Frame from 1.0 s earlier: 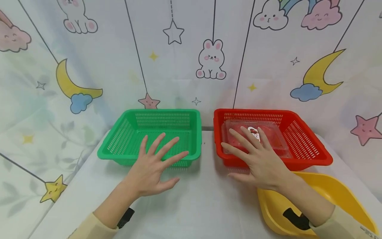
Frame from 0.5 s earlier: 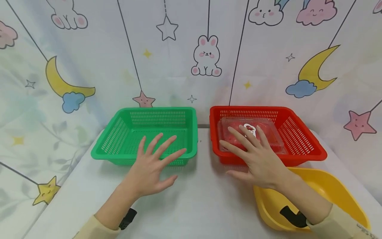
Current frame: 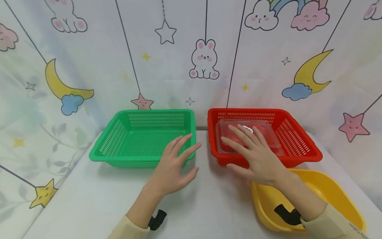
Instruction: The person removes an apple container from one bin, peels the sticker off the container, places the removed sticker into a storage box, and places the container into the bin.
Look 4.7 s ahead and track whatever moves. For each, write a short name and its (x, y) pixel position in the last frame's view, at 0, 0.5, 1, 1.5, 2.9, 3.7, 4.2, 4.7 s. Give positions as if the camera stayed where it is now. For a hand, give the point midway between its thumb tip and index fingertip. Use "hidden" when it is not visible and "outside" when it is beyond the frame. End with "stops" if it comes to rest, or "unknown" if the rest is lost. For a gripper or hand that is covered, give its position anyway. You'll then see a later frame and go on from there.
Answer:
left hand: (200, 156) (220, 146) (224, 144) (222, 145) stops
right hand: (227, 153) (239, 142) (252, 131) (259, 122) (269, 132) (269, 128) (271, 127) (272, 125)

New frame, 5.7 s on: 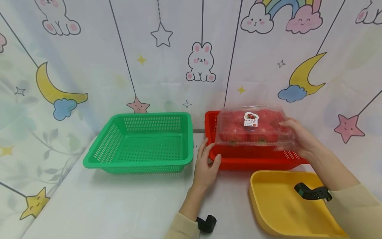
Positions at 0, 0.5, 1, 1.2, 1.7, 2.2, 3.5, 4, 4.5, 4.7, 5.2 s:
clear plastic container of red apples: (254, 127) (251, 126) (248, 129) (242, 132) (222, 142) (202, 157) (194, 202) (194, 199) stops
white fruit label sticker: (251, 119) (251, 118) (246, 120) (241, 123) (222, 134) (201, 149) (195, 194) stops
left hand: (220, 150) (217, 148) (208, 140) (200, 137) (179, 137) (159, 149) (156, 189) (158, 189) (157, 180) (159, 178) (167, 181)
right hand: (281, 119) (283, 120) (282, 123) (277, 124) (257, 132) (240, 149) (229, 195) (228, 192) (232, 179) (229, 174) (207, 179)

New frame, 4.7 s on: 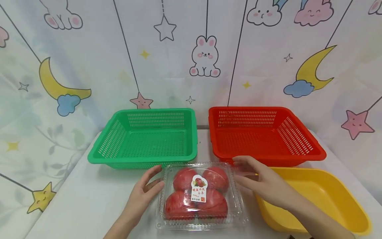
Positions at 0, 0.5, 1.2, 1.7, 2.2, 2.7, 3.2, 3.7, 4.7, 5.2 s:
white fruit label sticker: (199, 189) (199, 189) (199, 189) (199, 189) (199, 189) (199, 189) (202, 186) (226, 171) (280, 185) (286, 197)
left hand: (163, 174) (171, 177) stops
right hand: (234, 171) (211, 176) (198, 178) (196, 178) (198, 181) (200, 180) (204, 176) (230, 161) (284, 174) (289, 186)

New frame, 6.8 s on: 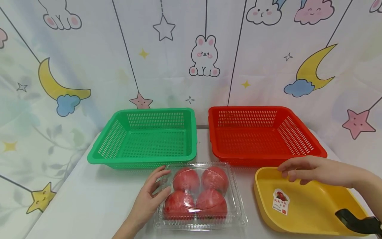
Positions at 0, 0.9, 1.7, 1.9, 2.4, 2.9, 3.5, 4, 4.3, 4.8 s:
left hand: (171, 179) (164, 177) (172, 171) (173, 175) (171, 182) (168, 179) (131, 167) (120, 168) (120, 168) (124, 163)
right hand: (288, 174) (269, 155) (240, 164) (239, 171) (234, 181) (228, 184) (230, 183) (231, 182) (233, 183) (236, 178)

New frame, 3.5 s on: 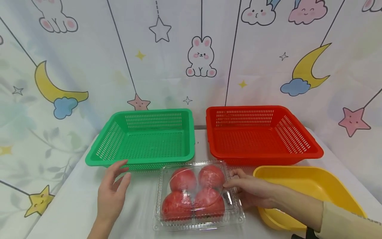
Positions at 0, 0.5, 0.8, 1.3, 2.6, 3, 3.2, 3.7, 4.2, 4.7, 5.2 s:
clear plastic container of red apples: (196, 195) (197, 195) (198, 195) (198, 194) (157, 130) (146, 123) (144, 125) (143, 138) (143, 140) (139, 141) (140, 141)
left hand: (128, 168) (118, 169) (118, 169) (122, 164) stops
right hand: (228, 182) (228, 181) (230, 182) (234, 177) (192, 121) (177, 112) (173, 115) (166, 127) (165, 131) (163, 131) (170, 126)

